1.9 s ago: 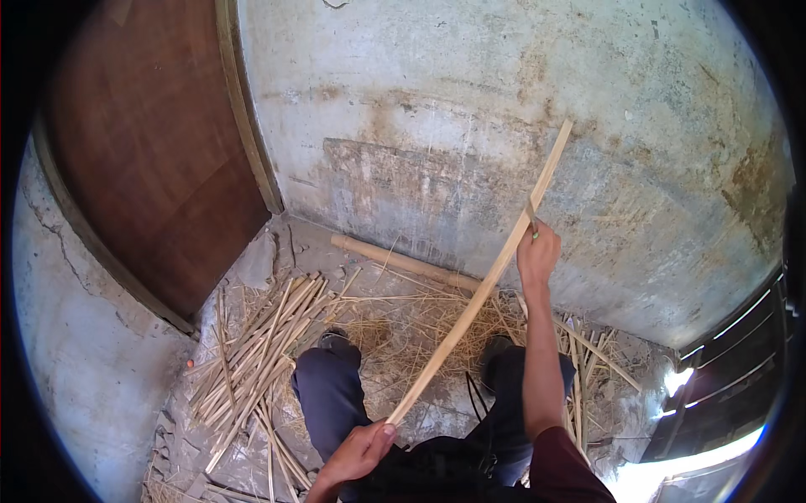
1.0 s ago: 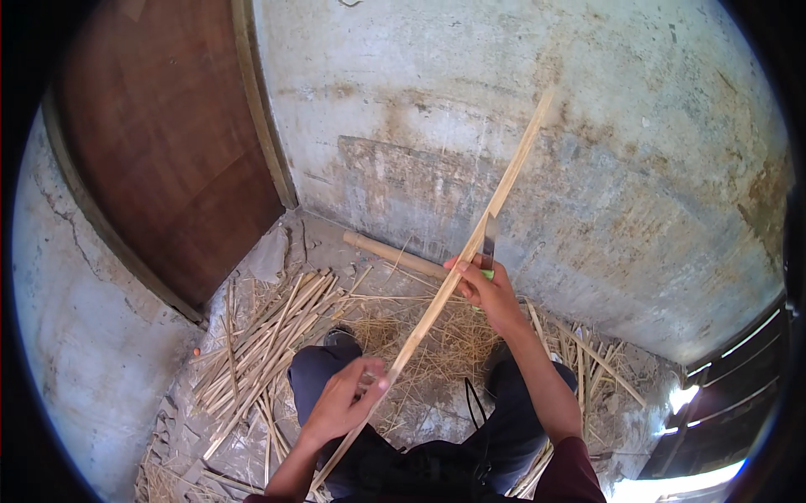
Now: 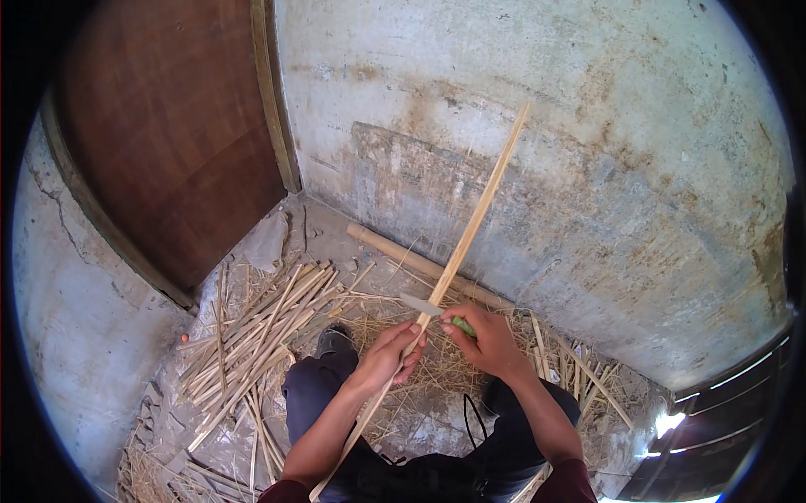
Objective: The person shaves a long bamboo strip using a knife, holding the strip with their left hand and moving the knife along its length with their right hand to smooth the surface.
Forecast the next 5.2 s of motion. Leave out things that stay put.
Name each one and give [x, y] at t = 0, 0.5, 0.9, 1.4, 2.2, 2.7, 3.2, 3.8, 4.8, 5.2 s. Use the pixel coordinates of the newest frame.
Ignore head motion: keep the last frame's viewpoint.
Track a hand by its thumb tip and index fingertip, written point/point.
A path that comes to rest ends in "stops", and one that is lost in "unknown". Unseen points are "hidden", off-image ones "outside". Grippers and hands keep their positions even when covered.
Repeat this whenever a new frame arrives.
long flat bamboo strip: [440, 290] [436, 292] [430, 291] [426, 294] [416, 302] [422, 310] [430, 302] [440, 291] [427, 288] [417, 288]
green-handled knife: [438, 312] [447, 301] [440, 314] [428, 323] [411, 340] [436, 315] [449, 314] [421, 353] [481, 299] [445, 337]
left hand: [416, 327]/[423, 345] [416, 340]/[421, 348] [414, 345]/[410, 349] [403, 355]/[406, 350] [424, 368]/[428, 360] [411, 356]/[413, 345] [413, 352]/[427, 340] [415, 370]/[412, 356] [398, 381]/[396, 382] [402, 369]/[404, 364]
right hand: [448, 327]/[449, 314] [453, 321]/[454, 307] [450, 327]/[450, 314] [435, 341]/[436, 328] [420, 354]/[420, 349] [438, 326]/[442, 321] [452, 324]/[457, 319] [426, 371]/[433, 364] [483, 309]/[489, 311] [449, 347]/[458, 343]

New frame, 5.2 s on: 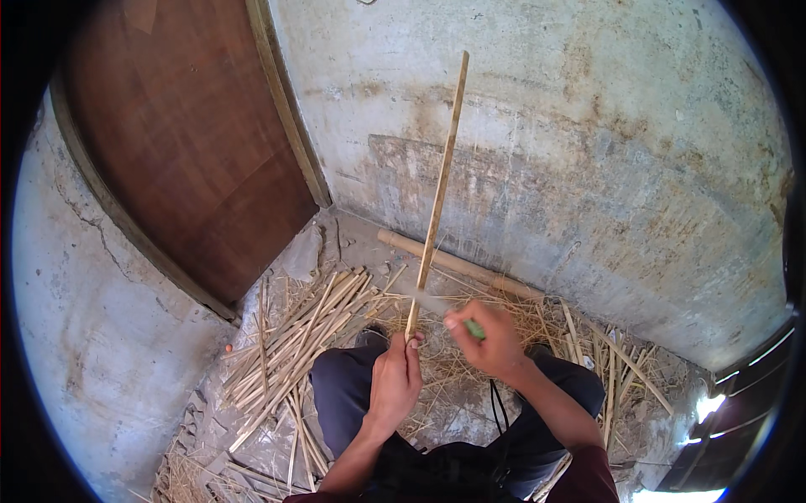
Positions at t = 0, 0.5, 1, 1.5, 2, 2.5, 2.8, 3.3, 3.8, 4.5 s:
long flat bamboo strip: [424, 270] [445, 280] [444, 286] [442, 281] [457, 290] [446, 327] [408, 308] [433, 277] [436, 285] [437, 290]
green-handled knife: [448, 311] [423, 330] [497, 260] [426, 329] [489, 268] [588, 231] [533, 260] [414, 345] [431, 320] [427, 332]
left hand: [414, 345]/[417, 341] [421, 351]/[422, 342] [415, 366]/[419, 360] [420, 352]/[423, 346] [419, 376]/[423, 370] [396, 408]/[399, 403] [386, 373]/[390, 369] [411, 362]/[408, 359] [414, 362]/[407, 366] [414, 365]/[420, 357]
right hand: [452, 319]/[461, 315] [428, 345]/[438, 342] [496, 273]/[499, 276] [431, 345]/[441, 342] [490, 278]/[497, 283] [581, 223]/[580, 226] [518, 252]/[520, 253] [421, 359]/[430, 357] [437, 329]/[445, 330] [430, 344]/[440, 343]

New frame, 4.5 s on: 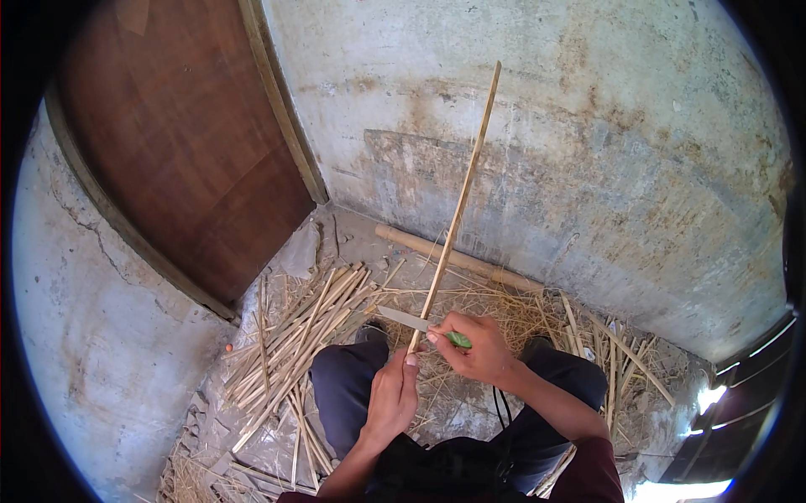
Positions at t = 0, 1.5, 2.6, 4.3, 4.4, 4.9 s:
long flat bamboo strip: [436, 283] [432, 270] [452, 301] [436, 341] [415, 346] [363, 323]
green-handled knife: [427, 326] [428, 332] [500, 257] [548, 206] [545, 207] [566, 243]
left hand: [415, 359]/[421, 352] [414, 356]/[422, 347] [406, 389]/[409, 377] [365, 425]/[370, 421] [358, 426]/[363, 423] [339, 392]/[357, 395]
right hand: [430, 338]/[440, 337] [435, 344]/[439, 341] [499, 261]/[505, 265] [532, 205]/[534, 203] [534, 206]/[534, 204] [550, 255]/[557, 252]

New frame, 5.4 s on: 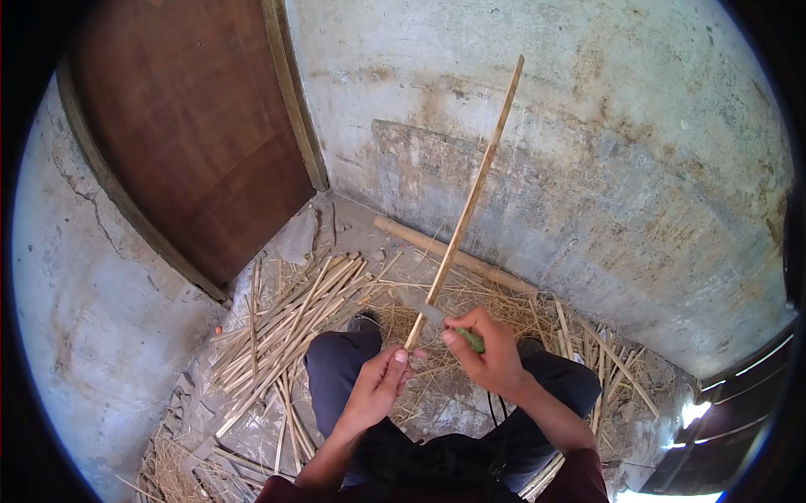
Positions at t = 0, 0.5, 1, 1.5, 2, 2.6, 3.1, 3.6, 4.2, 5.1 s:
green-handled knife: [443, 321] [425, 342] [424, 345] [420, 351] [419, 347] [423, 341] [475, 305] [425, 341] [438, 327] [432, 334]
left hand: [402, 352]/[422, 356] [419, 357]/[423, 355] [414, 354]/[424, 360] [420, 362]/[423, 354] stops
right hand: [446, 334]/[455, 325] [426, 357]/[439, 353] [426, 361]/[439, 358] [424, 366]/[434, 360] [425, 360]/[434, 359] [429, 352]/[435, 350] [478, 311]/[484, 314] [430, 354]/[442, 354] [452, 326]/[459, 331] [436, 348]/[447, 349]

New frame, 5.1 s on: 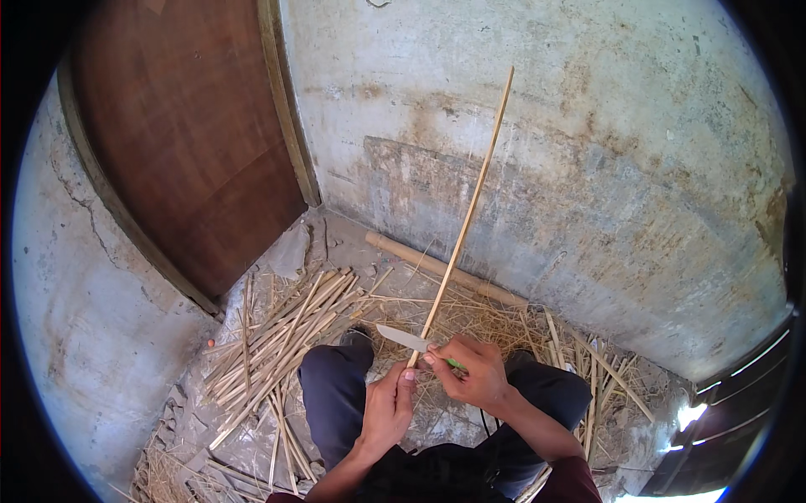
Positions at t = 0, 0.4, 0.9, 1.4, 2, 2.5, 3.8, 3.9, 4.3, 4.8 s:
long flat bamboo strip: [445, 284] [442, 283] [442, 279] [444, 304] [445, 326] [446, 330] [411, 310] [424, 307] [443, 304] [448, 288]
green-handled knife: [424, 346] [420, 352] [419, 350] [463, 295] [506, 270] [525, 229] [507, 264] [518, 250] [456, 325] [433, 366]
left hand: [411, 371]/[419, 366] [410, 371]/[416, 365] [411, 373]/[413, 366] [410, 389]/[410, 389] [395, 413]/[392, 415] [387, 422]/[387, 415] [381, 379]/[396, 391] [391, 373]/[404, 388] [411, 366]/[421, 386] [431, 377]/[429, 379]
right hand: [429, 359]/[439, 360] [425, 365]/[435, 364] [423, 361]/[433, 362] [468, 306]/[474, 306] [501, 270]/[503, 274] [523, 231]/[530, 241] [495, 268]/[501, 271] [505, 250]/[508, 254] [464, 332]/[468, 324] [441, 376]/[448, 369]

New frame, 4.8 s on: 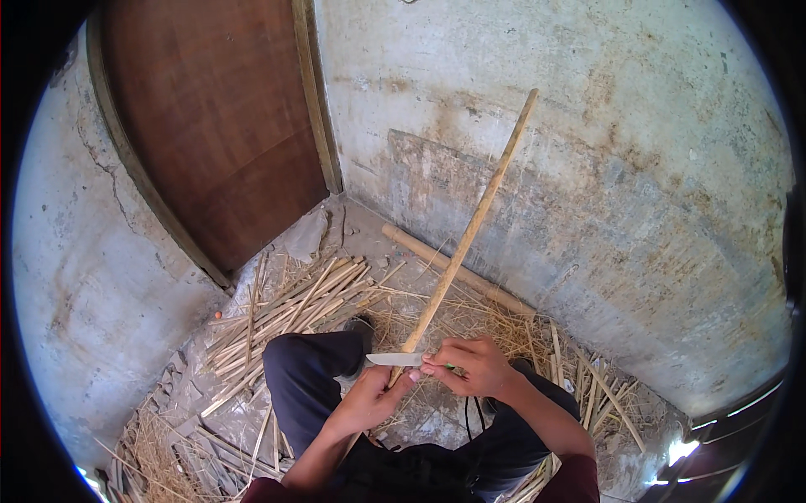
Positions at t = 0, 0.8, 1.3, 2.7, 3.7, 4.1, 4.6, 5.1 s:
long flat bamboo strip: [445, 284] [447, 295] [450, 306] [392, 328] [422, 283] [427, 280] [424, 293] [426, 282]
green-handled knife: [418, 360] [443, 329] [491, 281] [513, 317] [401, 347] [396, 355] [445, 292] [402, 348]
left hand: [415, 371]/[415, 373] [417, 380]/[404, 386] [407, 393]/[395, 397] [358, 404]/[347, 405] [378, 356]/[385, 373] [378, 359]/[377, 376] [375, 367]/[371, 389] [376, 353]/[371, 377]
right hand: [425, 371]/[433, 365] [448, 339]/[456, 337] [489, 292]/[493, 293] [520, 302]/[528, 307] [411, 358]/[411, 345] [404, 367]/[399, 354] [442, 312]/[443, 310] [413, 356]/[409, 350]

